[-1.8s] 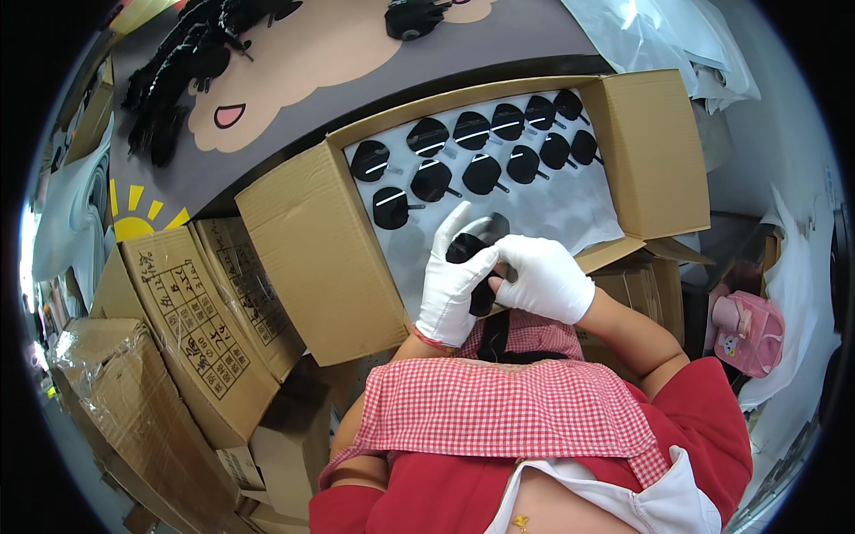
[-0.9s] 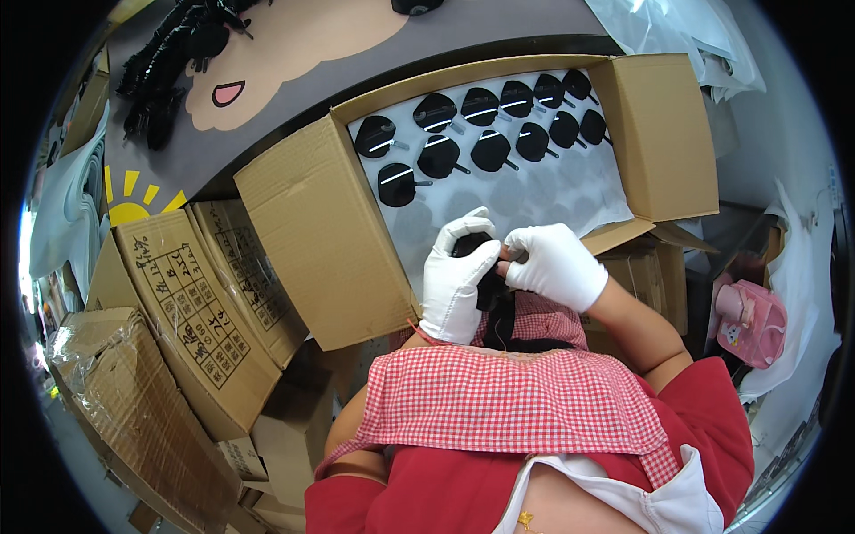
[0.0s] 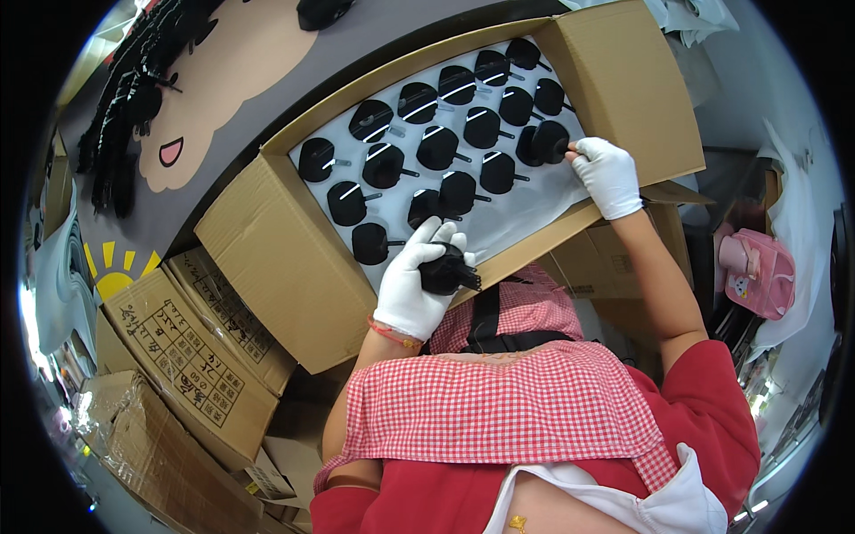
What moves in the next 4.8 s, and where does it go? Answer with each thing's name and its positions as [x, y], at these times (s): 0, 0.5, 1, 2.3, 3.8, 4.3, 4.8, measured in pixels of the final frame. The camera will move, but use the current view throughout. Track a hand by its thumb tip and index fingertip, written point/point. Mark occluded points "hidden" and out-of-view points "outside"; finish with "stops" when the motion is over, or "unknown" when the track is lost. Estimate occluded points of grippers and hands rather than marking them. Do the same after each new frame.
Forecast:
stack of black sunglass lenses: [445, 272] [458, 260] [382, 329] [531, 209] hidden hidden hidden
left hand: [437, 247]/[440, 219] [470, 244]/[459, 216] [365, 300]/[352, 266] [512, 210]/[498, 181] [387, 201]/[383, 175] [413, 204]/[407, 171] [421, 210]/[413, 178]
right hand: [568, 155]/[573, 148] [482, 279]/[486, 263] [456, 278]/[462, 264] [556, 226]/[556, 214] outside outside outside

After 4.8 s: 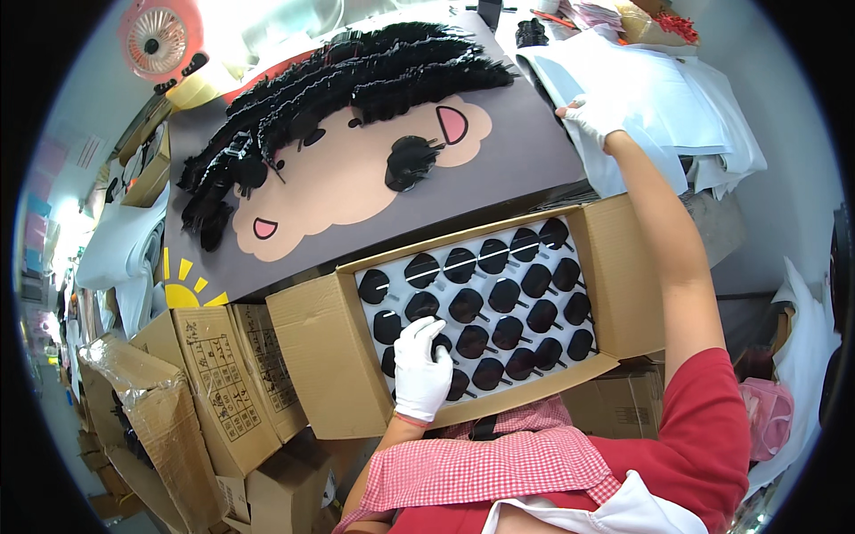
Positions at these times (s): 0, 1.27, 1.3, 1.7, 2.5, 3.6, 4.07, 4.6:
stack of black sunglass lenses: hidden [383, 383] [376, 388] [398, 378] [439, 350] hidden hidden hidden
translucent white sheet: [628, 104] [488, 322] [484, 326] [474, 321] [471, 327] stops
left hand: [441, 349]/[441, 325] [383, 369]/[389, 341] [375, 372]/[381, 343] [396, 349]/[399, 327] [429, 331]/[426, 322] [401, 287]/[393, 278] [394, 292]/[398, 282] [424, 189]/[396, 139]
right hand: [556, 113]/[564, 114] [493, 375]/[494, 353] [488, 363]/[485, 339] [495, 294]/[489, 250] [450, 361]/[459, 352] [569, 261]/[571, 247] [575, 350]/[575, 328] [436, 145]/[436, 137]

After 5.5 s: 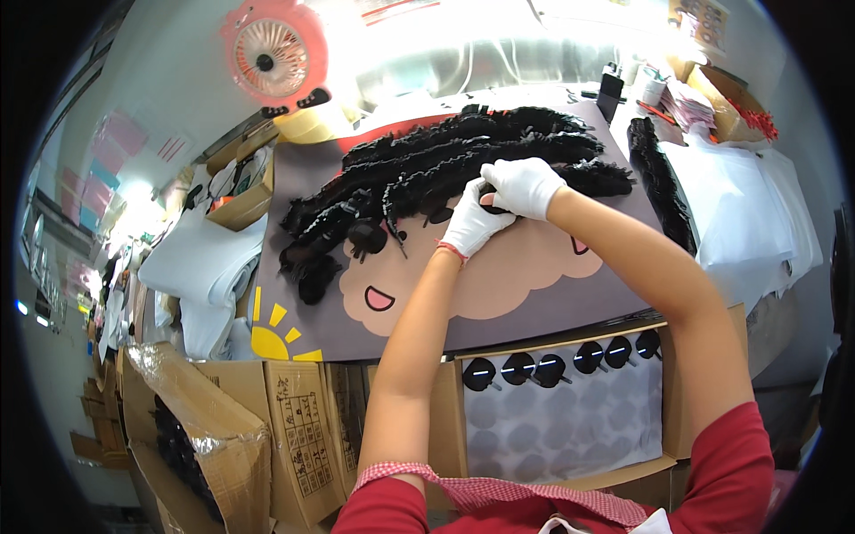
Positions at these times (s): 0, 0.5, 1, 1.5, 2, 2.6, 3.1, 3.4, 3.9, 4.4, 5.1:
stack of black sunglass lenses: [492, 200] [532, 272] [526, 335] [533, 463] [500, 490] [512, 470] [556, 473] [532, 487] [496, 513] [499, 507] [536, 496]
left hand: [515, 217]/[492, 182] [565, 289]/[532, 230] [538, 340]/[489, 308] [537, 452]/[535, 416] [493, 457]/[509, 451] [503, 438]/[504, 426] [558, 460]/[558, 425] [540, 485]/[535, 444] [497, 485]/[499, 463] [491, 470]/[516, 465] [547, 494]/[537, 451]
right hand: [487, 199]/[497, 182] [529, 282]/[533, 265] [552, 302]/[556, 299] [556, 453]/[562, 443] [515, 417]/[523, 410] [614, 400]/[621, 393] [585, 469]/[595, 444] [553, 486]/[559, 474] [526, 474]/[534, 466] [611, 435]/[618, 427] [547, 504]/[557, 491]

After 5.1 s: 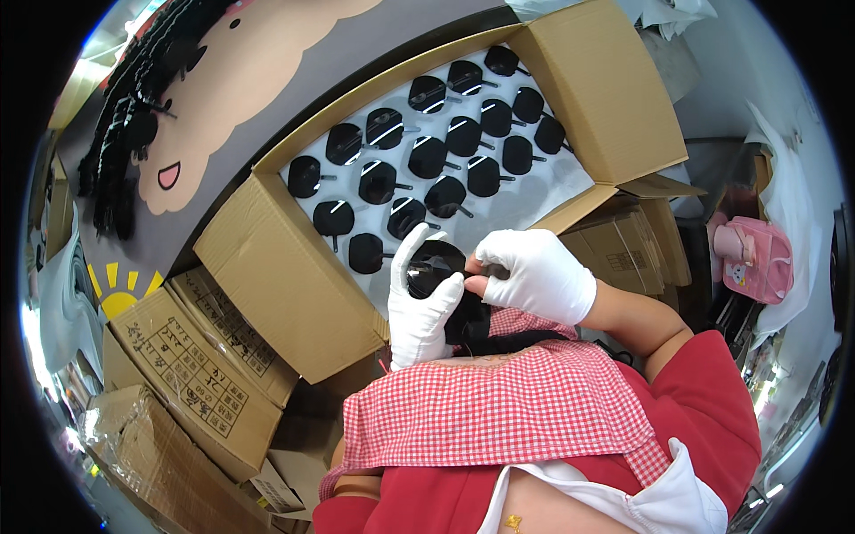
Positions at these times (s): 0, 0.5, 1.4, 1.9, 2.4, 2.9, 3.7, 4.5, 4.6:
stack of black sunglass lenses: [445, 286] [384, 363] [477, 242] [521, 223] [573, 201] [438, 246] [416, 228] [400, 247] [400, 239]
translucent white sheet: hidden hidden hidden outside outside [428, 155] [426, 175] stops
left hand: [462, 278]/[419, 229] [344, 343]/[337, 316] [473, 269]/[490, 236] [493, 247]/[484, 219] [593, 231]/[603, 181] [428, 206]/[417, 178] [400, 196]/[379, 175] [381, 214]/[353, 204] [364, 203]/[364, 191]
right hand: [470, 291]/[475, 269] [434, 296]/[442, 282] [596, 157]/[601, 157] outside [459, 10]/outside [556, 206]/[543, 188] [424, 214]/[427, 200] [440, 115]/[445, 105] [467, 102]/[472, 95]

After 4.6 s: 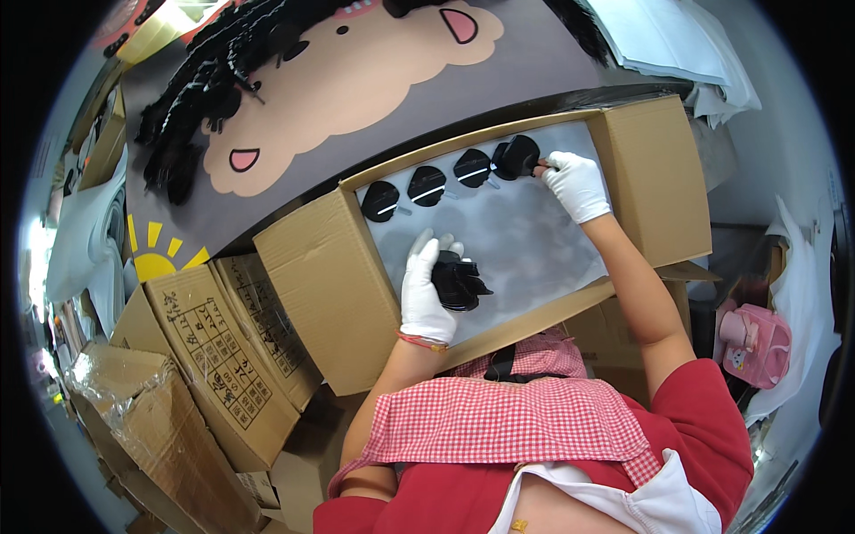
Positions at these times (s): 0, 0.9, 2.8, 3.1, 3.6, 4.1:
stack of black sunglass lenses: [456, 282] [470, 294] [455, 344] [454, 344] [481, 315] [489, 321]
left hand: [433, 242]/[429, 229] [477, 277]/[458, 242] [443, 313]/[449, 299] [439, 313]/[453, 309] [479, 296]/[469, 269] [479, 300]/[485, 281]
right hand: [537, 170]/[542, 164] [489, 286]/[493, 275] [458, 300]/[464, 290] [526, 260]/[531, 250] [614, 225]/[619, 220] [501, 330]/[505, 318]

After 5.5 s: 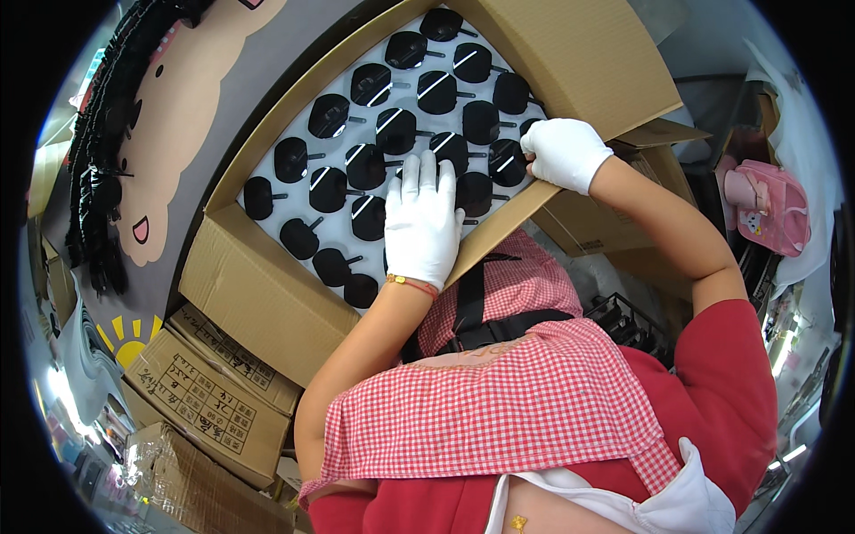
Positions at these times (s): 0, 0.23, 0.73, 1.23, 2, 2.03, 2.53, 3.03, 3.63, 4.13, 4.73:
stack of black sunglass lenses: hidden hidden outside [182, 13] [243, 7] [243, 7] [238, 32] [264, 27] [423, 57] [412, 58] [277, 233]
left hand: [456, 213]/[446, 162] [465, 188]/[436, 119] [201, 69]/[188, 52] [144, 38]/[158, 25] [277, 6]/[186, 17] [278, 7]/[186, 17] [170, 48]/[196, 31] [217, 48]/[229, 21] [335, 78]/[388, 26] [334, 101]/[382, 45] [228, 255]/[253, 178]
right hand: [535, 168]/[537, 161] [514, 146]/[520, 134] outside [192, 6]/outside [227, 8]/outside [225, 12]/outside [221, 37]/[212, 38] outside outside outside [517, 25]/[504, 10]

